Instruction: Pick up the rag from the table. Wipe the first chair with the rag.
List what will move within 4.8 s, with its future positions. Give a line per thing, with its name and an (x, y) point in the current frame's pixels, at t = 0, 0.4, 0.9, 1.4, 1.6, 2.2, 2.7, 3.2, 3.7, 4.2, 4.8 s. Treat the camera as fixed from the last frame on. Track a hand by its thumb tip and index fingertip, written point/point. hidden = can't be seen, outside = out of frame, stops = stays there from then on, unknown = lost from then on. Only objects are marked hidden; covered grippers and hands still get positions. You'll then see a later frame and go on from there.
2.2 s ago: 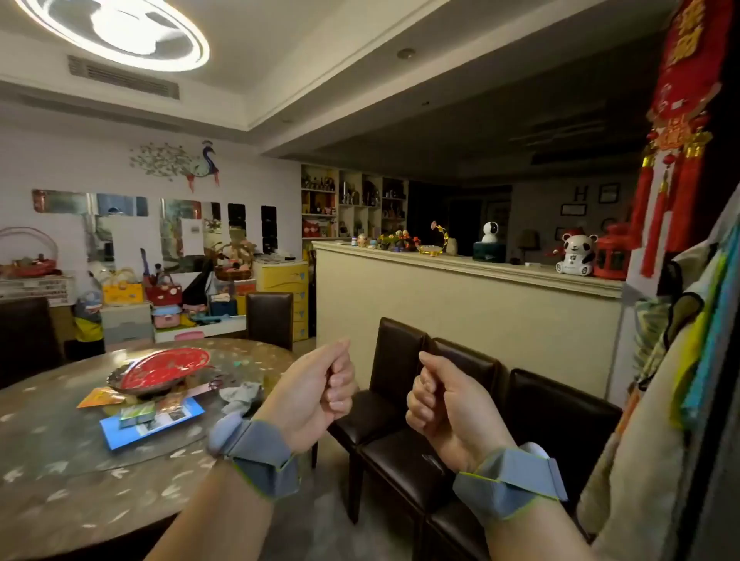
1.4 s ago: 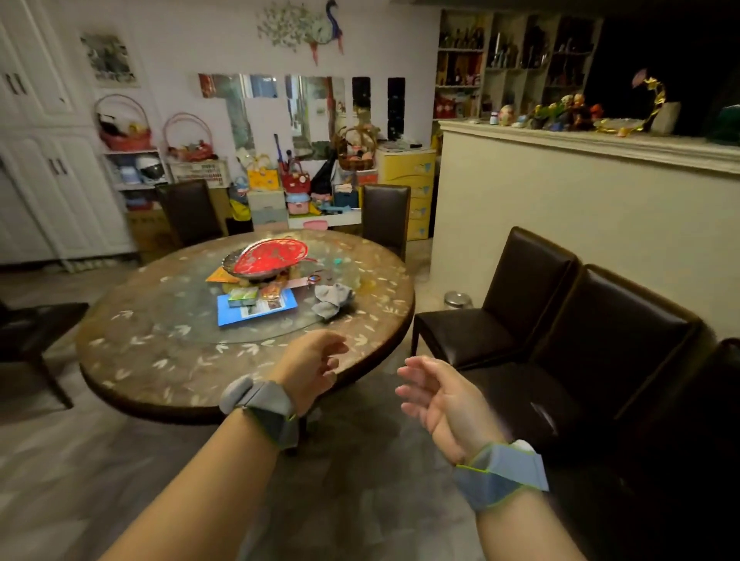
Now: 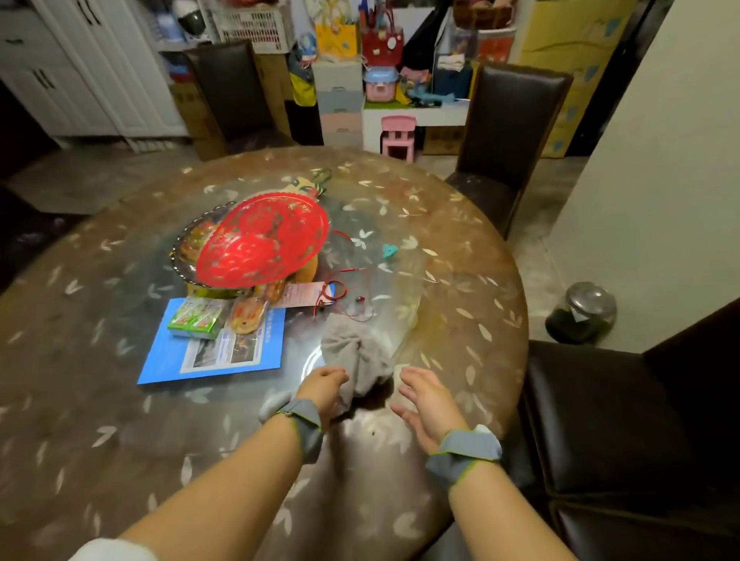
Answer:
gray rag: (355, 359) (357, 351) (419, 395) (621, 511) (644, 490) (609, 427) (593, 404) (586, 399) stops
left hand: (345, 378)/(349, 374) (352, 358)/(355, 364) (439, 384)/(422, 373) (649, 483)/(644, 458) (629, 466)/(623, 453) (589, 367)/(587, 357) (589, 392)/(590, 389) (592, 388)/(599, 368) (592, 382)/(594, 363) stops
right hand: (399, 375)/(398, 370) (379, 361)/(378, 356) (435, 373)/(445, 353) (682, 493)/(687, 493) (706, 474)/(731, 476) (649, 442)/(666, 442) (621, 404)/(619, 396) (595, 391)/(608, 376) stops

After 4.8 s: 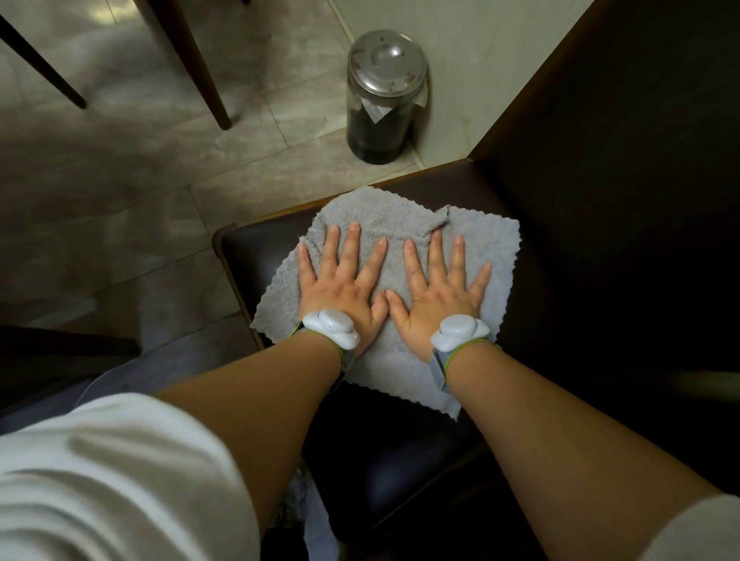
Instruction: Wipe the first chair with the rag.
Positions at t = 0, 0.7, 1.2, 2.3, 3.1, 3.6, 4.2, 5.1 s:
gray rag: (390, 291) (395, 340) (388, 410) (363, 328) (315, 267) (372, 231) (414, 221) (409, 311)
left hand: (388, 286)/(382, 233) (375, 360)/(364, 306) (350, 451)/(346, 391) (335, 297)/(322, 254) (283, 224)/(268, 203) (367, 199)/(356, 174) (418, 186)/(413, 168) (396, 351)/(401, 300)
right hand: (391, 288)/(412, 239) (383, 363)/(408, 307) (362, 472)/(397, 411) (345, 307)/(360, 256) (293, 237)/(293, 197) (367, 198)/(390, 170) (419, 187)/(438, 160) (392, 349)/(433, 290)

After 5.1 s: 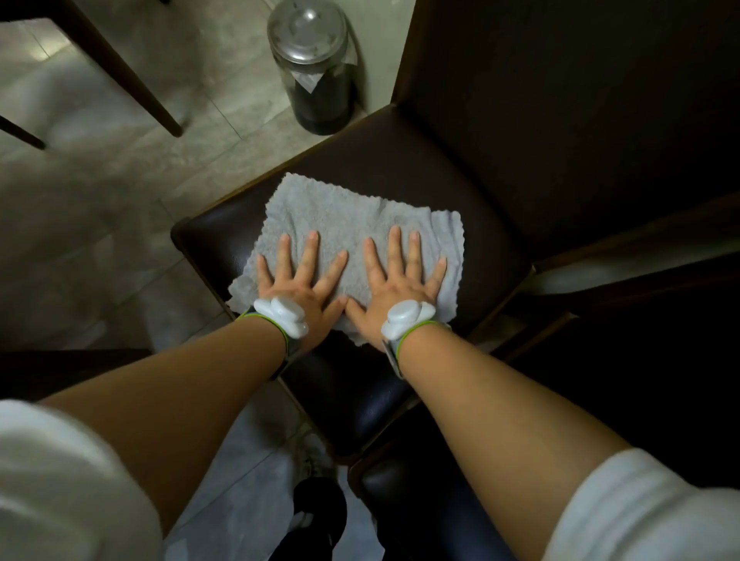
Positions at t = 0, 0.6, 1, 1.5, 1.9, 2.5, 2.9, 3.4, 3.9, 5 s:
gray rag: (353, 257) (355, 383) (354, 373) (397, 306) (422, 265) (421, 216) (416, 204) (449, 254) (376, 310) (344, 286)
left hand: (347, 294)/(343, 249) (345, 441)/(334, 382) (347, 404)/(299, 371) (409, 336)/(415, 268) (448, 285)/(450, 224) (436, 193)/(436, 144) (431, 174)/(428, 130) (472, 282)/(483, 231) (375, 344)/(367, 277) (333, 304)/(324, 261)
right hand: (345, 294)/(371, 233) (348, 451)/(377, 380) (344, 395)/(399, 354) (427, 295)/(487, 293) (464, 254)/(520, 256) (434, 212)/(432, 194) (400, 206)/(430, 164) (454, 300)/(480, 258) (357, 364)/(370, 305) (341, 317)/(346, 275)

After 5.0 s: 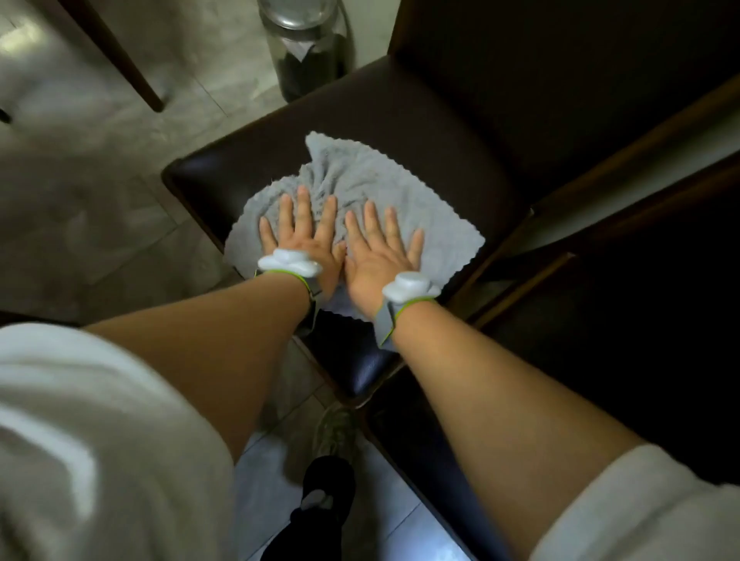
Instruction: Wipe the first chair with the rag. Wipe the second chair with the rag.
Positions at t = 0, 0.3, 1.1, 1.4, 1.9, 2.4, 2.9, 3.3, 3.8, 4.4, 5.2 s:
gray rag: (350, 222) (388, 346) outside (629, 451) (539, 462) (627, 420) (594, 340) (511, 448) (585, 403) (601, 321) (443, 422)
left hand: (340, 241)/(329, 197) (392, 386)/(372, 343) (551, 496)/(561, 442) (501, 370)/(501, 344) (487, 369)/(486, 340) (489, 367)/(478, 336) (463, 364)/(470, 351) (453, 356)/(464, 351) (457, 358)/(464, 354) (458, 355)/(466, 344) (450, 335)/(464, 346)
right hand: (348, 253)/(352, 211) (392, 405)/(385, 359) outside/(663, 534) (605, 429)/(657, 399) (545, 457)/(521, 441) (594, 421)/(641, 390) (587, 347)/(608, 310) (525, 460)/(502, 431) (558, 393)/(592, 356) (616, 315)/(624, 291) (429, 406)/(430, 393)

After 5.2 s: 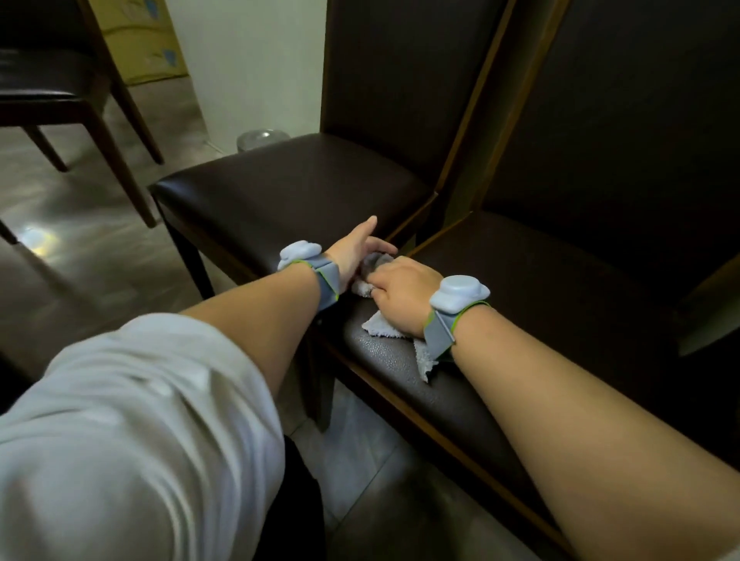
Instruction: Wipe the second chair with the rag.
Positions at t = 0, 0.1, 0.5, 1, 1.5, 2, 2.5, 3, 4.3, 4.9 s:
gray rag: (391, 315) (389, 326) (344, 355) (405, 412) (524, 323) (462, 385) (522, 430) (504, 400) (622, 406) (646, 360)
left hand: (373, 220)/(397, 255) (375, 219)/(396, 260) (378, 217)/(400, 270) (381, 226)/(401, 271) (400, 238)/(408, 270) (398, 265)/(396, 265) (473, 348)/(483, 329) (475, 359)/(485, 340) (478, 361)/(491, 343) (542, 332)/(533, 290)
right hand: (370, 286)/(372, 289) (365, 298)/(363, 297) (310, 347)/(299, 344) (440, 453)/(408, 442) (511, 297)/(513, 274) (429, 427)/(431, 355) (481, 468)/(512, 391) (491, 402)/(497, 362) (622, 378)/(614, 343) (654, 333)/(660, 307)

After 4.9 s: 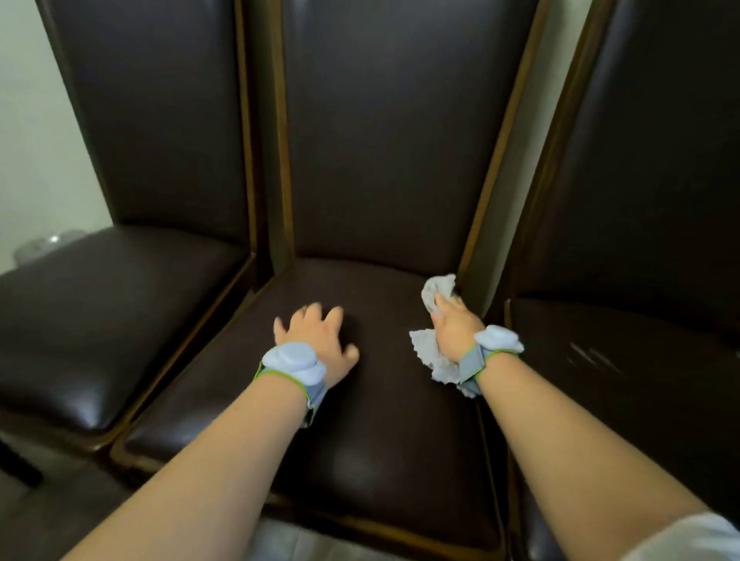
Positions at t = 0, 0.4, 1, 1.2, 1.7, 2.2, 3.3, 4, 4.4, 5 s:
gray rag: (441, 333) (435, 305) (343, 282) (346, 304) (343, 399) (347, 379) (398, 290) (299, 251) (312, 305) (320, 376)
left hand: (353, 346)/(340, 311) (357, 336)/(344, 303) (355, 339)/(340, 307) (355, 340)/(340, 315) (291, 340)/(297, 324) (290, 306)/(289, 302) (367, 263)/(349, 195) (216, 194)/(220, 204) (364, 214)/(333, 179) (297, 380)/(287, 345)
right hand: (435, 311)/(436, 289) (429, 280)/(425, 263) (334, 267)/(325, 253) (332, 291)/(317, 275) (316, 389)/(290, 366) (360, 325)/(364, 299) (372, 155)/(389, 177) (374, 176)/(381, 192) (393, 340)/(349, 312) (312, 372)/(316, 331)

